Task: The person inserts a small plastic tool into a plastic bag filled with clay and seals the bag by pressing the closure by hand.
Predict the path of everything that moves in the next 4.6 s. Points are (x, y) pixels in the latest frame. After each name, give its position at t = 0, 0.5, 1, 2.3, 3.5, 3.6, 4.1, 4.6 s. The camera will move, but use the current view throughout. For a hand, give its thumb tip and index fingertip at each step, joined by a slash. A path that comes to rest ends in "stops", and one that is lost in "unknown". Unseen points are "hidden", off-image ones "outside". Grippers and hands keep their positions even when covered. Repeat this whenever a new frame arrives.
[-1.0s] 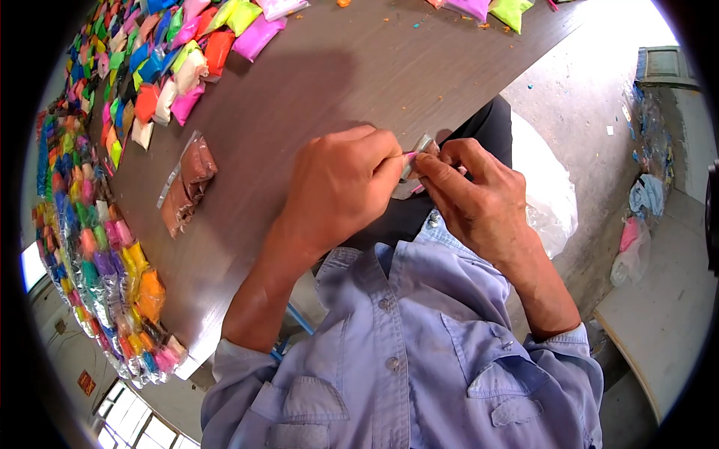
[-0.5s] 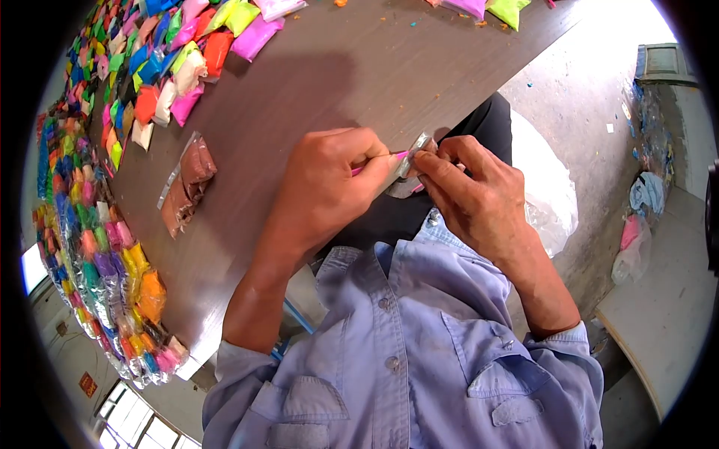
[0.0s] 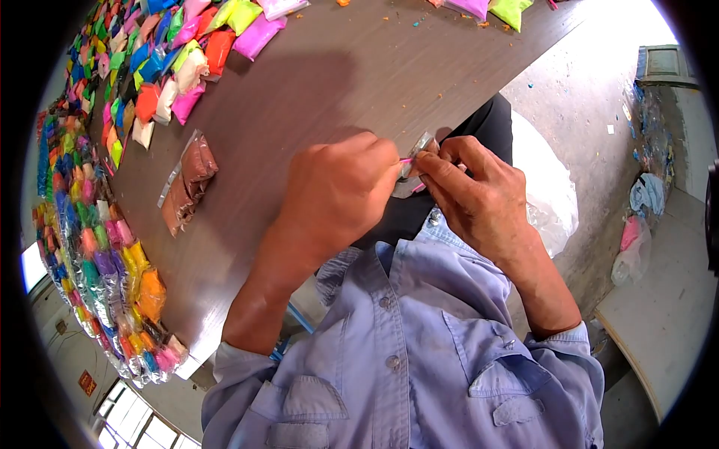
small pink plastic tool: (401, 162) (427, 142) (408, 157) (401, 155) (422, 152) (432, 135) (423, 135) (402, 115)
small zip bag of brown clay: (425, 154) (433, 150) (430, 148) (429, 151) (435, 149) (436, 149) (432, 152) (437, 174)
left hand: (386, 163)/(378, 168) (412, 150)/(402, 157) (397, 170)/(389, 177) (389, 164)/(386, 163) (412, 161)/(407, 162) (416, 148)/(411, 151) (408, 143)/(401, 145) (397, 122)/(385, 129)
right hand: (427, 177)/(422, 160) (430, 174)/(423, 158) (431, 176)/(424, 161) (436, 177)/(424, 163) (441, 177)/(429, 163) (439, 176)/(429, 164) (436, 177)/(430, 167) (438, 183)/(443, 162)

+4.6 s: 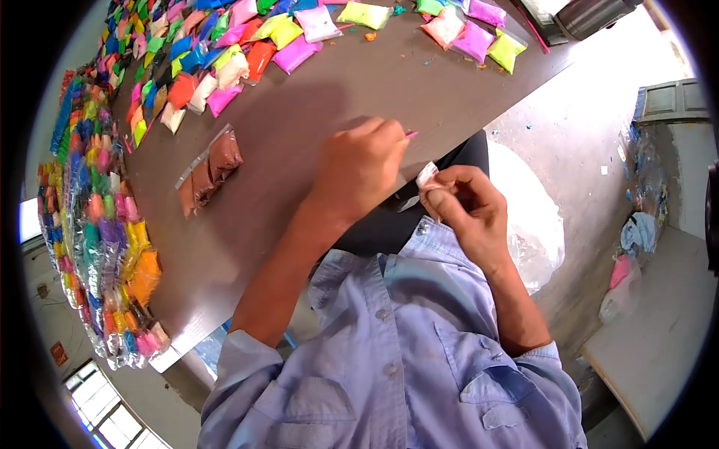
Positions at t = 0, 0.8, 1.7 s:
small pink plastic tool: (408, 136) (286, 196) (203, 240)
small zip bag of brown clay: (431, 185) (421, 191) (361, 198)
left hand: (403, 141)/(393, 145) (285, 200)/(280, 202) (202, 245)/(197, 242)
right hand: (432, 193)/(437, 176) (419, 183)/(402, 183) (386, 149)/(346, 191)

